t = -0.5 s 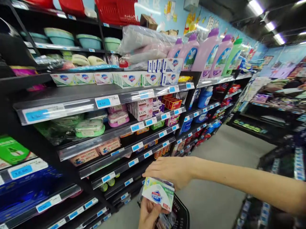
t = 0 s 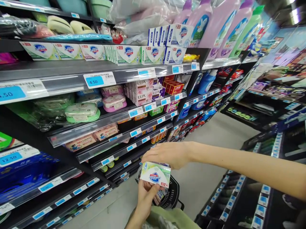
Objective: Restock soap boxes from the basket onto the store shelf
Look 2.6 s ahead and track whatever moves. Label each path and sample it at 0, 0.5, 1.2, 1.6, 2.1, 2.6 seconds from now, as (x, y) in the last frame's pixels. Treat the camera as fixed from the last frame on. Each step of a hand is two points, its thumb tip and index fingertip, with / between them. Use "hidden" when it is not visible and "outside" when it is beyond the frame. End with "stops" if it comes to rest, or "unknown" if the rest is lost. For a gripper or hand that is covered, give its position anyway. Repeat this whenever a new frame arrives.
white and green soap box: (155, 175) (153, 171) (154, 177) (150, 175) (152, 178) (153, 190)
left hand: (158, 183)/(152, 174) (157, 182)/(137, 165) (153, 191)/(150, 173) (139, 180)/(154, 186) (139, 181)/(157, 192) (140, 178)/(160, 177)
right hand: (166, 169)/(143, 167) (160, 165)/(142, 162) (165, 188)/(144, 158) (160, 170)/(156, 167) (162, 172)/(160, 170) (175, 200)/(161, 181)

